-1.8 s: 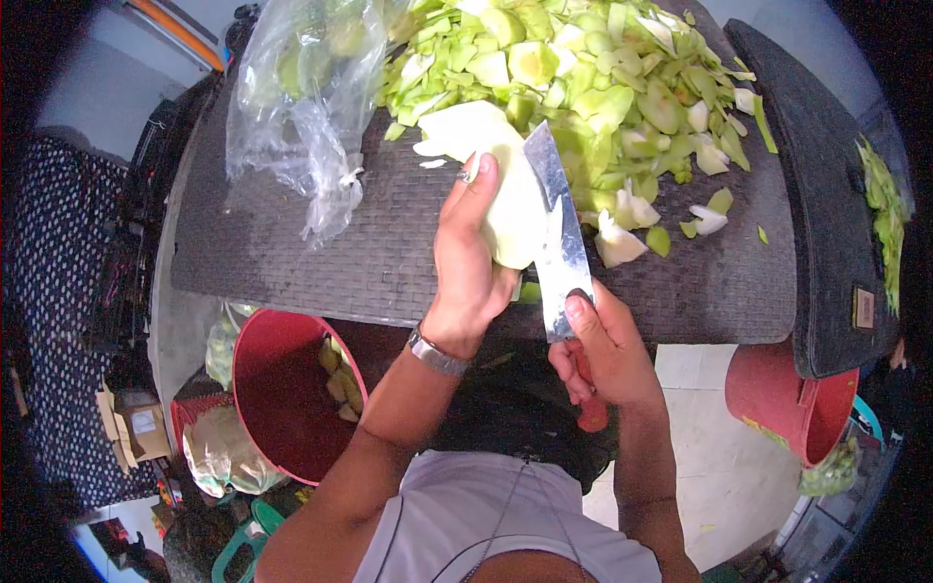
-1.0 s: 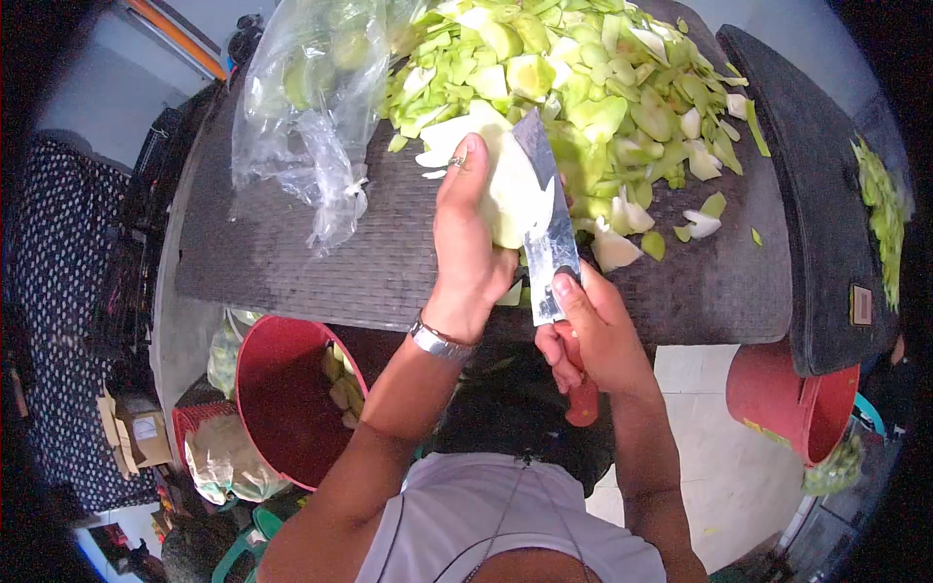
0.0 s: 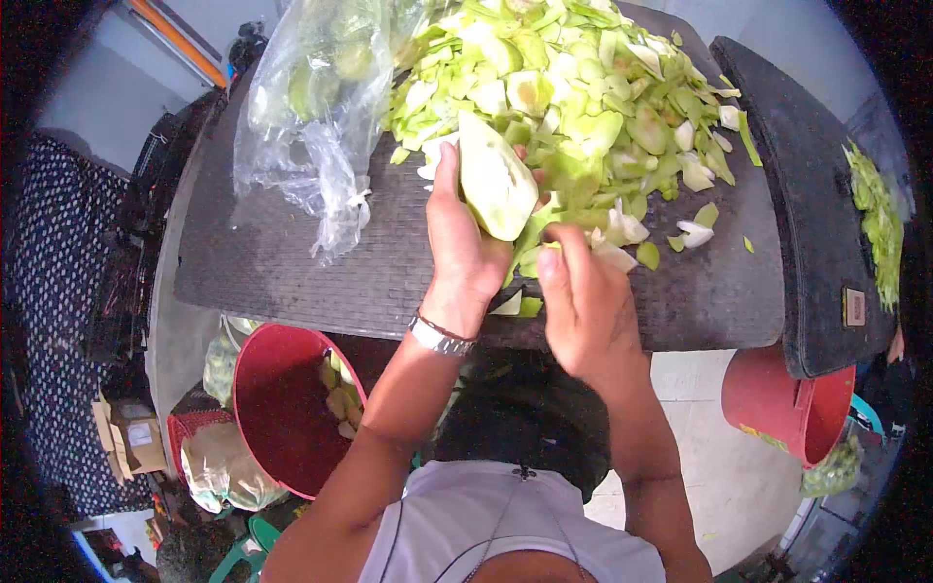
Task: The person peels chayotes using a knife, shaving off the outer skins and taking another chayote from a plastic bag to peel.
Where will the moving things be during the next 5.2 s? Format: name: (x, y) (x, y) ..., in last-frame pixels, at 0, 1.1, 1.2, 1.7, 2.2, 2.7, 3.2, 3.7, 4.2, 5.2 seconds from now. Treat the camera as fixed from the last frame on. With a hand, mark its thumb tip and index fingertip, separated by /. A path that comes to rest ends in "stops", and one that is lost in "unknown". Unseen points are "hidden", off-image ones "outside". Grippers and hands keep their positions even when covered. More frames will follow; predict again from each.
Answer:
large knife with red handle: hidden (558, 200) (557, 198) (519, 302) (528, 282) (584, 178) (469, 146) (583, 131) (572, 145) (552, 170)
peeled chayote half: (496, 181) (492, 210) (494, 210) (466, 201) (465, 213) (486, 196) (493, 211) (494, 197) (483, 198) (300, 389)
left hand: (444, 145)/(499, 136) (439, 166)/(485, 154) (438, 166)/(485, 151) (391, 174)/(457, 146) (399, 197)/(459, 162) (435, 150)/(483, 140) (471, 161)/(499, 150) (458, 150)/(493, 148) (441, 155)/(479, 147) (292, 381)/(281, 376)
right hand: (543, 254)/(547, 235) (548, 230)/(558, 243) (535, 235)/(557, 235) (539, 341)/(555, 342) (544, 319)/(557, 320) (526, 255)/(551, 244) (512, 213)/(525, 207) (554, 195)/(572, 184) (535, 197)/(552, 184) (548, 244)/(597, 198)

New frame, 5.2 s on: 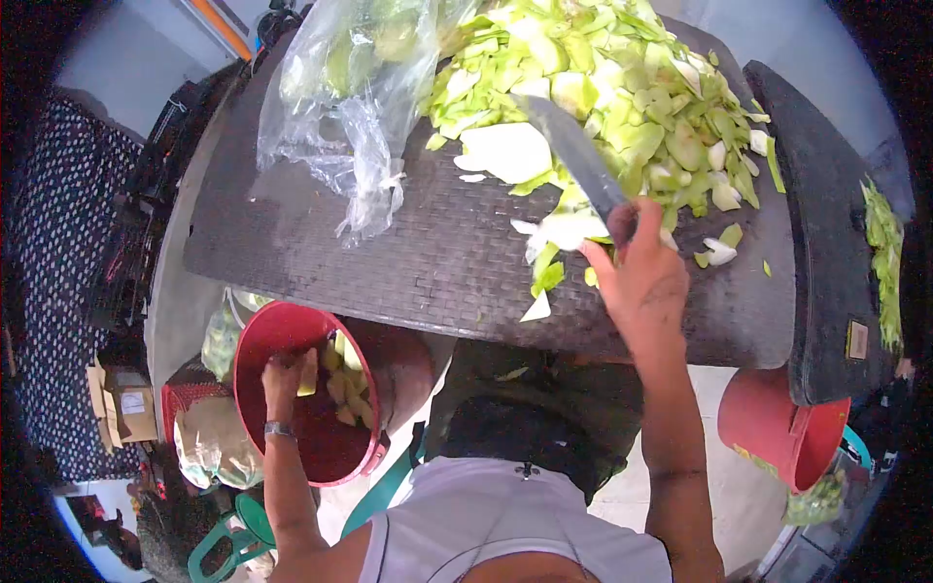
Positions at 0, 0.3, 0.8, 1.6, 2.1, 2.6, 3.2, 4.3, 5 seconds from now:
large knife with red handle: (595, 175) (636, 174) (640, 186) (539, 241) (646, 170) (644, 217) (621, 278) (605, 268) (639, 253)
peeled chayote half: (506, 152) (506, 152) (519, 149) (570, 215) (521, 195) (538, 206) (568, 218) (576, 251) (567, 250)
left hand: (297, 362)/(286, 356) (377, 226)/(364, 184) (528, 184)/(527, 139) (575, 263)/(556, 213) (521, 143)/(524, 157) (485, 154)/(558, 145) (539, 169)/(579, 160) (545, 216)/(589, 211) (527, 198)/(573, 192)
right hand: (583, 248)/(635, 208) (616, 234)/(652, 226) (634, 249)/(659, 240) (567, 292)/(617, 250) (668, 204)/(678, 229) (659, 248)/(610, 277) (620, 306)/(615, 286) (604, 286)/(598, 287) (628, 295)/(639, 255)

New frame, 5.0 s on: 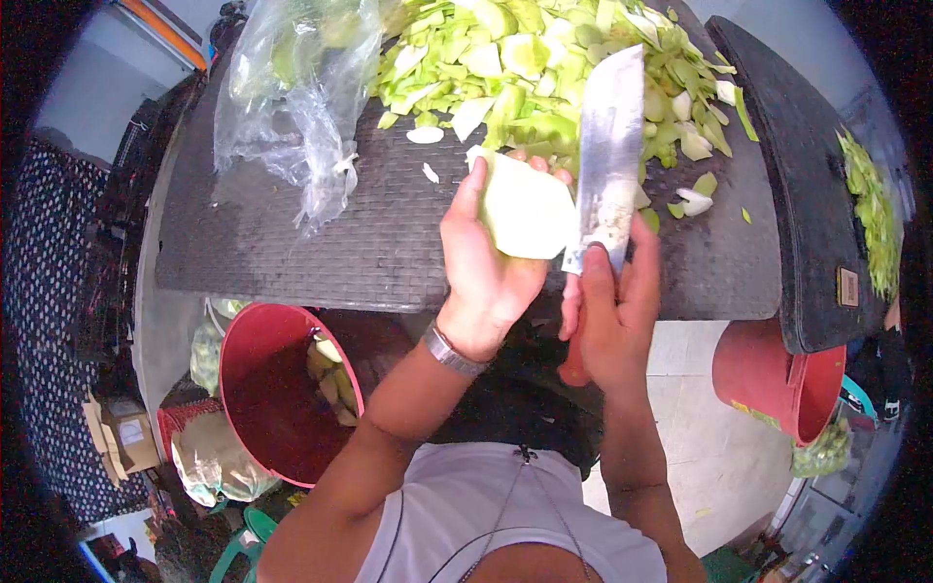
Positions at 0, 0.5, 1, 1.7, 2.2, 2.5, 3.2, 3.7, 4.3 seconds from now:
large knife with red handle: (605, 204) (498, 267) (500, 249) (512, 223) (613, 153) (587, 73) (594, 53) (608, 51) (620, 61)
peeled chayote half: (525, 207) (509, 184) (524, 192) (541, 223) (471, 189) (249, 269) hidden hidden hidden
left hand: (477, 159)/(526, 147) (432, 146)/(510, 128) (453, 148)/(526, 156) (478, 181)/(544, 186) (424, 143)/(480, 141) (239, 260)/(242, 234) (297, 89)/(292, 80) (289, 85)/(291, 81) (244, 189)/(314, 135)
right hand: (597, 249)/(605, 206) (529, 333)/(550, 258) (539, 333)/(540, 273) (545, 296)/(577, 219) (619, 212)/(601, 187) (596, 102)/(595, 81) (607, 100)/(613, 89) (615, 99)/(621, 92) (626, 93)/(617, 86)

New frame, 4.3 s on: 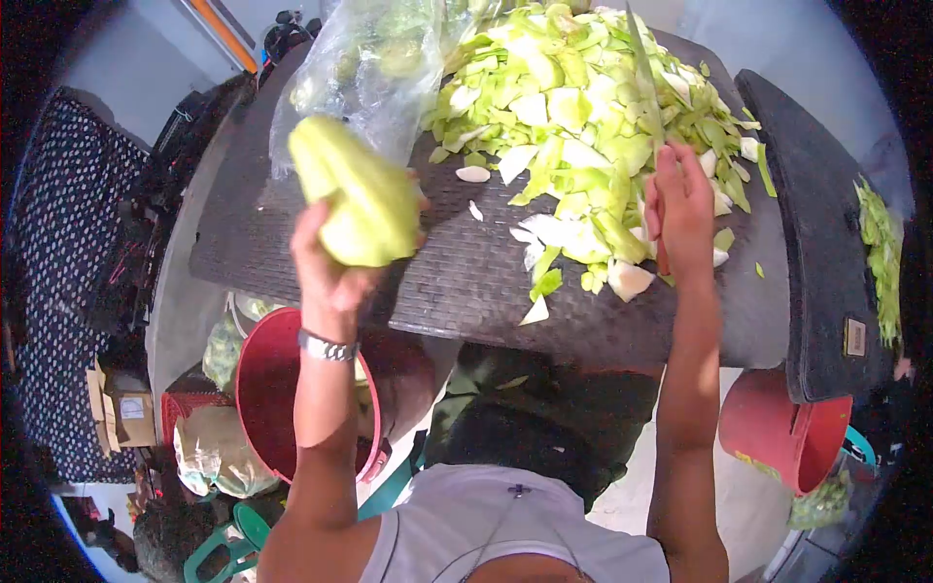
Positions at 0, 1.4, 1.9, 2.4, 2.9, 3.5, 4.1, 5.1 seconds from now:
large knife with red handle: (655, 124) (551, 239) (568, 169) (588, 140) (609, 157) (622, 139) (628, 119) (654, 173)
whole green chayote: (357, 194) (578, 212) (571, 230) (547, 232) (513, 252) (531, 263) (477, 232) (563, 217)
left hand: (314, 201)/(379, 162) (558, 282)/(559, 199) (555, 268)/(560, 204) (536, 296)/(549, 200) (427, 261)/(552, 220) (443, 280)/(547, 225) (422, 194)/(478, 188) (576, 282)/(548, 185)
right hand: (658, 155)/(650, 146) (601, 278)/(619, 180) (595, 219)/(614, 189) (640, 165)/(615, 209) (656, 144)/(645, 252) (658, 136)/(670, 239) (635, 117)/(633, 115) (622, 190)/(609, 229)

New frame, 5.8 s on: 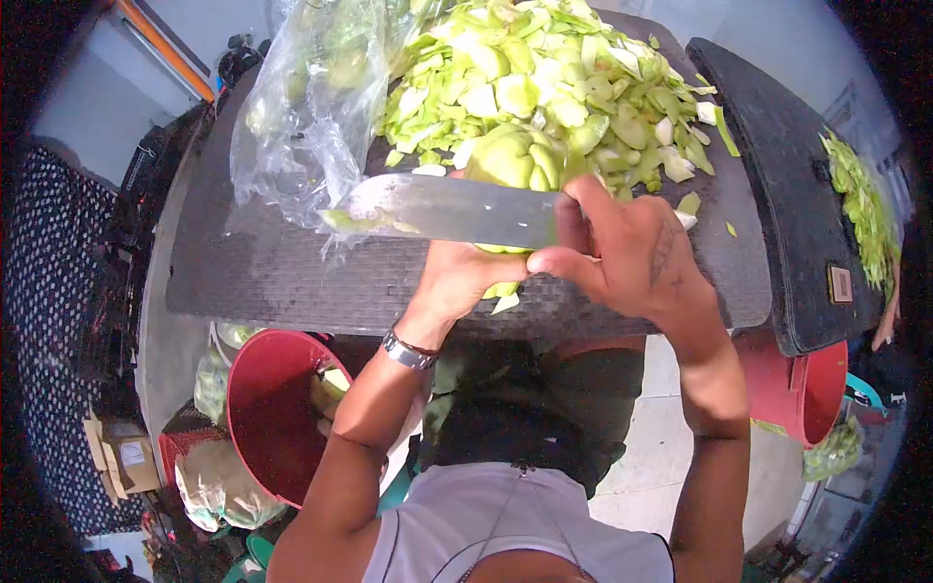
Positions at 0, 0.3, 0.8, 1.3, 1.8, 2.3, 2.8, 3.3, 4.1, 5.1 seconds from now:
large knife with red handle: (488, 214) (491, 242) (538, 208) (476, 194) (523, 166) (580, 135) (495, 231) (604, 109) (477, 283) (467, 229)
whole green chayote: (513, 182) (508, 182) (475, 206) (492, 233) (441, 193) (503, 215) (507, 187) (460, 186) (480, 212) (481, 224)
left hand: (540, 262)/(503, 181) (524, 277)/(492, 206) (498, 282)/(487, 216) (518, 281)/(505, 205) (455, 244)/(462, 182) (499, 244)/(511, 203) (520, 280)/(517, 230) (476, 213)/(482, 184) (452, 257)/(497, 244) (472, 282)/(496, 233)
right hand: (534, 268)/(584, 223) (545, 276)/(585, 217) (565, 232)/(604, 193) (534, 224)/(579, 209) (606, 135)/(623, 164) (529, 218)/(524, 208) (547, 285)/(598, 234) (625, 144)/(634, 175) (525, 294)/(576, 237) (522, 258)/(565, 213)

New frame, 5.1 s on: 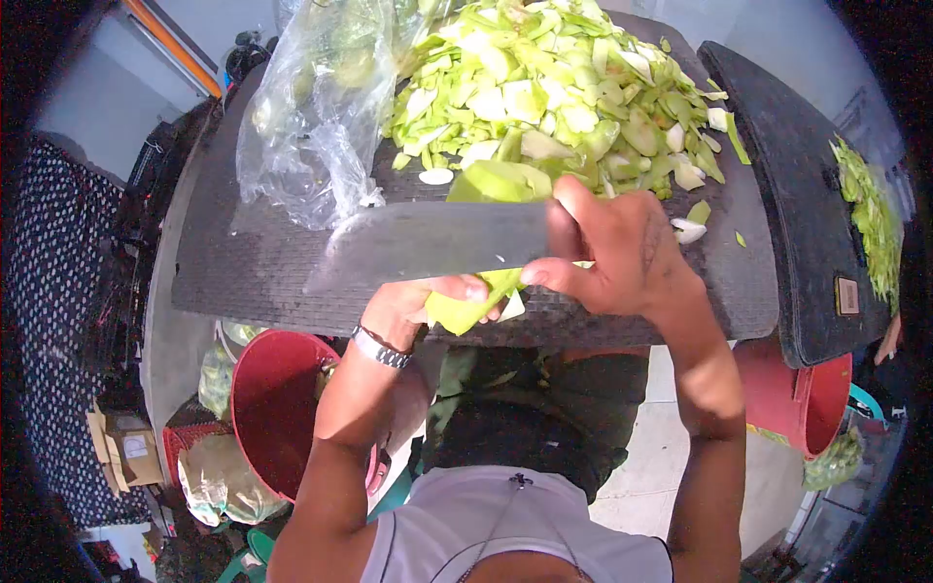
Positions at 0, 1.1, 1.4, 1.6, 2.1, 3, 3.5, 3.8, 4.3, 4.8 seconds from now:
large knife with red handle: (474, 240) (571, 138) (555, 150) (544, 158) (491, 291) (521, 193) (613, 168) (558, 165) (478, 272) (509, 242)
whole green chayote: (488, 233) (530, 252) (521, 240) (502, 230) (515, 213) (509, 249) (490, 199) (490, 213) (491, 209) (498, 221)
left hand: (478, 292)/(503, 242) (491, 194)/(529, 191) (464, 204)/(521, 191) (458, 210)/(516, 191) (464, 226)/(512, 201) (465, 234)/(528, 216) (422, 180)/(482, 167) (436, 183)/(496, 173) (447, 195)/(498, 182) (436, 215)/(498, 199)
right hand: (528, 271)/(574, 225) (545, 197)/(541, 180) (582, 158)/(587, 145) (564, 223)/(595, 210) (541, 326)/(594, 277) (568, 225)/(597, 209) (634, 149)/(588, 210) (575, 210)/(567, 236) (523, 308)/(571, 256) (554, 287)/(590, 247)

